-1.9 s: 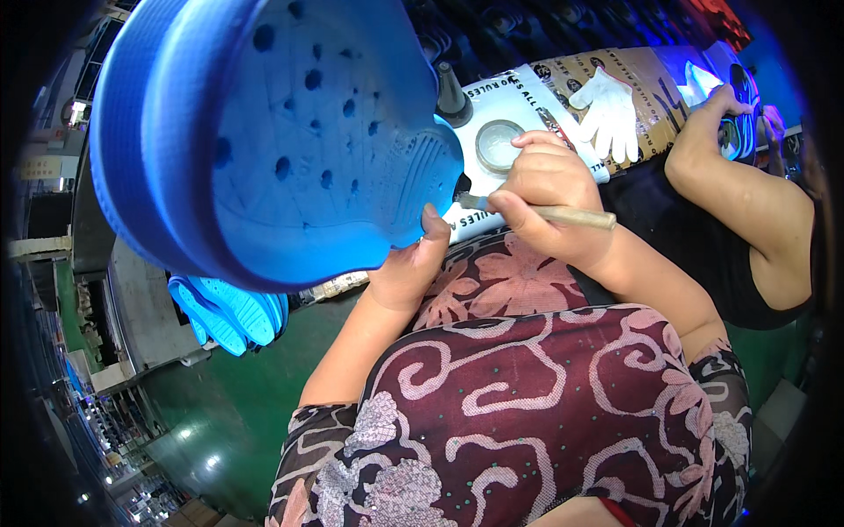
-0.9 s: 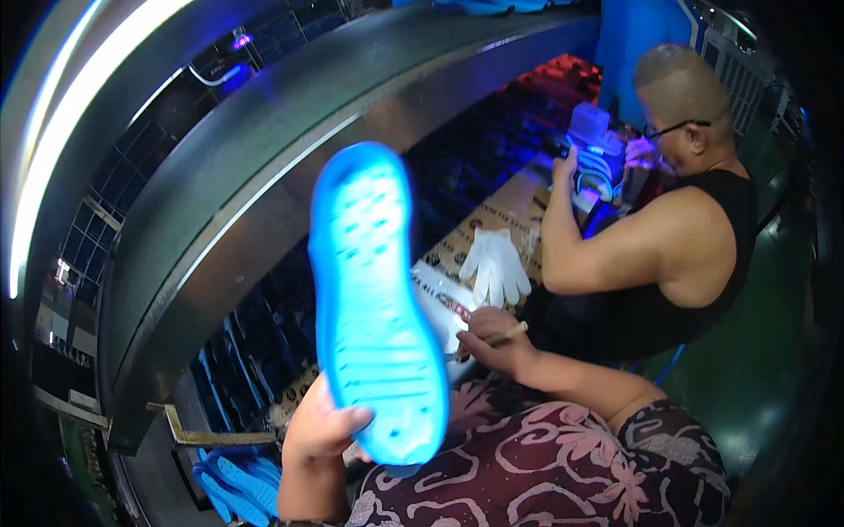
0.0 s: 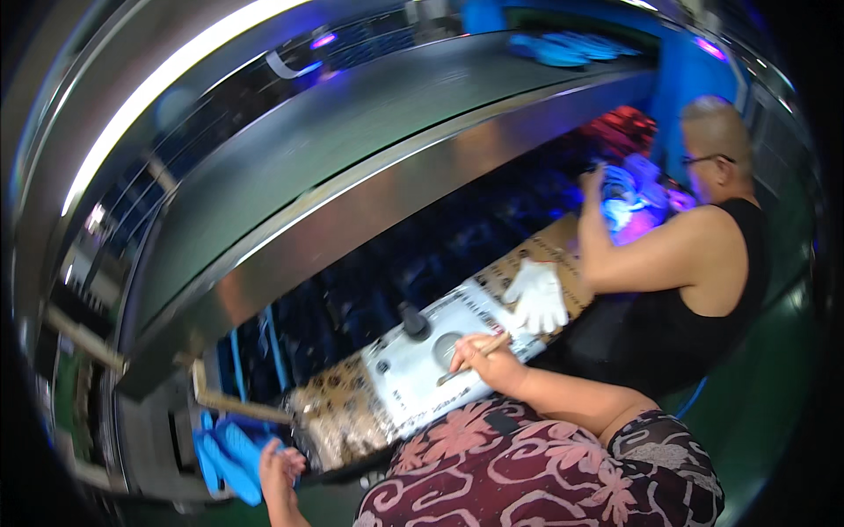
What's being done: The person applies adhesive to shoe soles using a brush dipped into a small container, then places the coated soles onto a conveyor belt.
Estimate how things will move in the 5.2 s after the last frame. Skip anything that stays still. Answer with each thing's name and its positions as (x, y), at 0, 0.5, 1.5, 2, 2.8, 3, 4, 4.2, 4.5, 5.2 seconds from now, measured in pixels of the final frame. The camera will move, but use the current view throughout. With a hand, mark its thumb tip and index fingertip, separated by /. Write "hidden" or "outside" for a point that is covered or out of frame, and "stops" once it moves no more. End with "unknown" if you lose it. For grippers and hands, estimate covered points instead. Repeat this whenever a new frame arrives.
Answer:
wooden-handled glue brush: (475, 358) hidden hidden hidden (489, 331) (500, 337) (476, 341) (491, 325) (469, 362) (454, 381)
stack of blue shoe soles: (235, 461) (235, 461) (321, 485) (338, 434) (312, 408) stops
stack of blue shoe soles: (259, 443) (259, 443) (317, 451) (362, 406) (370, 400) stops
blue shoe sole: hidden (248, 454) (312, 457) (356, 410) (354, 399) (354, 399) (340, 380) (330, 362) (335, 337) (342, 344)
blue shoe sole: hidden (240, 457) (334, 480) (350, 428) (311, 409) stops
left hand: (279, 452)/(276, 440) (215, 457)/(211, 468) (336, 487)/(326, 481) (353, 447)/(339, 425) (367, 449)/(339, 429) (359, 443)/(334, 427) (367, 414)/(351, 397) (370, 399)/(348, 380) (384, 386)/(355, 368) (395, 391)/(365, 372)
right hand: (457, 347)/(457, 369) (322, 414)/(318, 405) (341, 448)/(334, 424) (395, 414)/(398, 389) (492, 303)/(475, 330) (495, 323)/(485, 338) (460, 340)/(469, 341) (474, 318)/(474, 329) (448, 358)/(448, 361) (426, 380)/(435, 379)

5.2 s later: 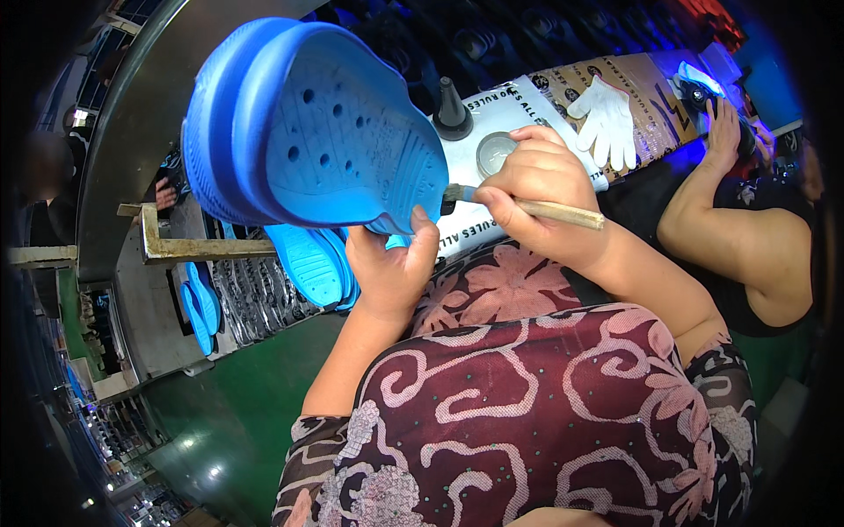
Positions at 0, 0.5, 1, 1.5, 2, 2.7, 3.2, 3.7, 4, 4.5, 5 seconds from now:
wooden-handled glue brush: (525, 207) (543, 202) (539, 210) (570, 181) (624, 185) (592, 175) (600, 180) (599, 180) (608, 174) (604, 169) (559, 147)
blue shoe sole: (340, 142) (355, 186) (350, 220) (271, 181) hidden hidden hidden hidden hidden hidden hidden
blue shoe sole: (310, 261) (310, 261) (310, 261) (310, 261) (310, 261) (310, 261) (310, 261) (310, 261) (310, 261) (310, 261) (275, 238)
left hand: (422, 213)/(377, 183) (430, 203)/(425, 183) (429, 212)/(395, 166) (407, 199)/(372, 165) unknown
right hand: (480, 200)/(493, 198) (499, 198)/(507, 200) (496, 202)/(506, 206) (534, 166)/(534, 179) (616, 160)/(598, 180) (602, 150)/(581, 170) (604, 154)/(588, 176) (599, 158)/(585, 176) (615, 154)/(605, 169) (611, 144)/(602, 158) (532, 134)/(527, 151)

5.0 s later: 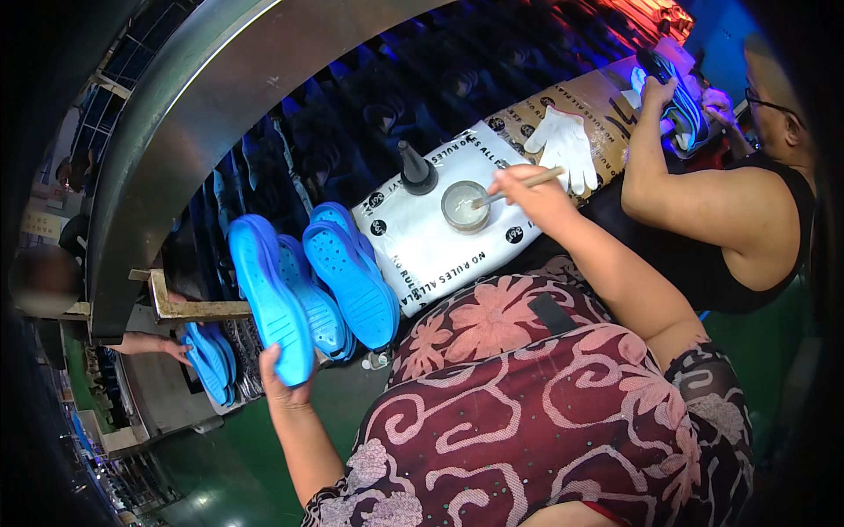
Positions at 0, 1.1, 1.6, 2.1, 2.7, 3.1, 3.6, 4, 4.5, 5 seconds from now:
wooden-handled glue brush: (517, 187) (511, 176) (488, 239) (496, 229) (492, 249) (524, 251) (537, 242) (565, 221) (597, 210) (546, 205)
blue shoe sole: (272, 298) (331, 223) (347, 192) (353, 201) (347, 224) (403, 241) (418, 231) (427, 145) hidden hidden
left hand: (289, 342)/(299, 326) (380, 274)/(358, 259) (406, 253)/(382, 234) (407, 258)/(395, 243) (414, 256)/(393, 227) (410, 251)/(402, 224) (400, 250)/(391, 224) (425, 282)/(427, 220) outside (306, 314)/(288, 296)
right hand: (490, 180)/(489, 195) (490, 164)/(491, 185) (450, 240)/(463, 238) (455, 224)/(469, 231) (456, 242)/(466, 246) (450, 244)/(468, 246) (464, 236)/(481, 239) (537, 201)/(537, 221) (576, 189)/(570, 210) (525, 190)/(515, 212)

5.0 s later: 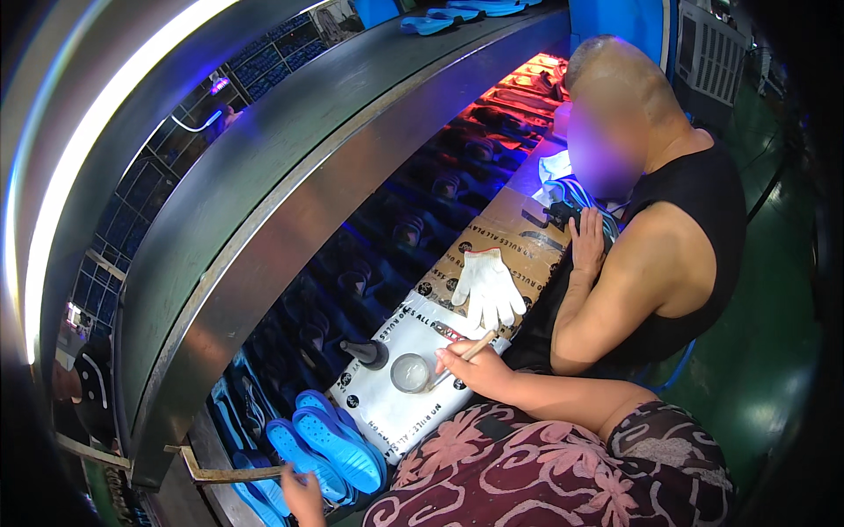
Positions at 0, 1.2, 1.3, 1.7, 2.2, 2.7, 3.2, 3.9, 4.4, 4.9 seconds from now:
wooden-handled glue brush: (462, 360) (458, 360) (447, 364) (428, 413) (433, 406) (427, 414) (433, 405) (491, 349) (488, 347) (453, 367)
blue shoe sole: (336, 449) (326, 437) (316, 424) (315, 399) (316, 408) (317, 412) (330, 416) (387, 98) (405, 34) hidden
left hand: (313, 474)/(295, 463) (352, 457)/(351, 445) (358, 440)/(346, 428) (373, 424)/(355, 415) (374, 427)/(352, 414) (374, 422)/(353, 411) (376, 421)/(360, 411) (353, 144)/(369, 143) (300, 366)/(287, 349) (319, 481)/(309, 478)
right hand: (438, 356)/(439, 373) (439, 343)/(441, 367) (429, 347)/(431, 370) (398, 418)/(410, 414) (402, 413)/(413, 409) (397, 417)/(411, 413) (404, 404)/(415, 407) (467, 343)/(469, 361) (465, 342)/(464, 359) (430, 363)/(433, 381)

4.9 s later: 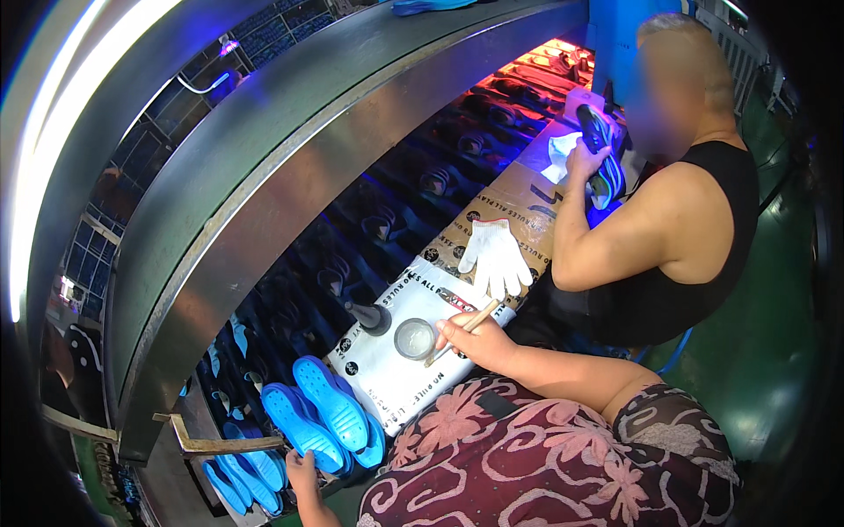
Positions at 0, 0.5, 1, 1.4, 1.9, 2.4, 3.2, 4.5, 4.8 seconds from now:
wooden-handled glue brush: (463, 332) (478, 320) (445, 364) (447, 364) (455, 359) (454, 364) (513, 321) (488, 306) (437, 317)
blue shoe sole: (302, 427) (313, 421) (319, 358) (321, 357) (317, 363) (313, 367) (369, 292) hidden hidden
left hand: (311, 453)/(300, 449) (322, 441)/(328, 431) (372, 391)/(349, 376) (376, 392)/(357, 378) (378, 388)/(360, 373) (380, 387)/(351, 363) (383, 356)/(388, 305) (334, 427)/(322, 425) (336, 428)/(324, 424)
right hand: (440, 326)/(441, 346) (460, 304)/(459, 328) (412, 365)/(422, 370) (417, 363)/(428, 368) (425, 364)/(433, 363) (426, 359)/(436, 366) (485, 318)/(486, 331) (475, 294)/(470, 315) (417, 316)/(424, 325)

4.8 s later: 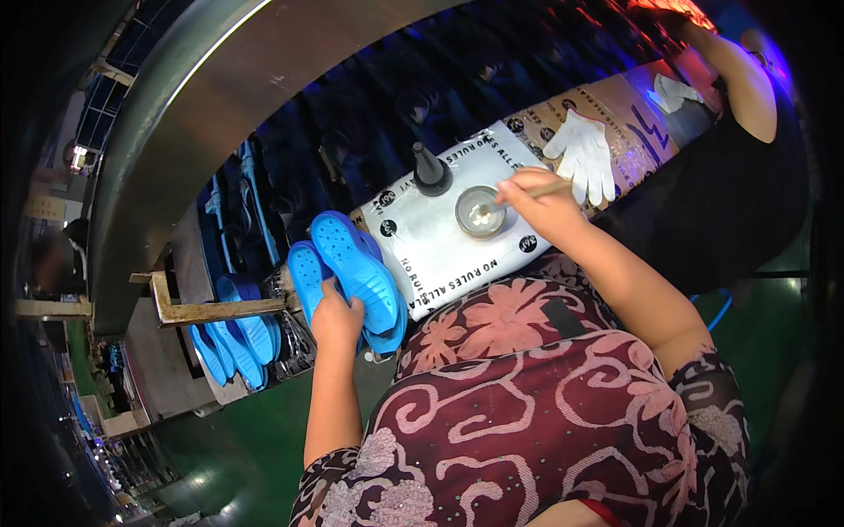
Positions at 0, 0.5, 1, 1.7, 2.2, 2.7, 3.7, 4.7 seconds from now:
wooden-handled glue brush: (525, 196) (502, 194) (540, 206) (527, 267) (535, 256) (530, 259) (563, 243) (598, 220)
blue shoe sole: (356, 271) (364, 266) (324, 223) (336, 187) (333, 194) (327, 214) (335, 175) hidden
left hand: (350, 297)/(336, 290) (347, 291)/(352, 281) (389, 263)/(365, 242) (423, 261)/(388, 233) (422, 262)/(387, 234) (423, 265)/(391, 238) (420, 246)/(385, 222) (408, 177)/(402, 144)
right hand: (504, 186)/(504, 200) (487, 190)/(495, 196) (526, 180)/(514, 204) (490, 256)/(503, 257) (492, 258)/(504, 257) (490, 259)/(501, 264) (534, 226)/(535, 243) (588, 200)/(572, 219)

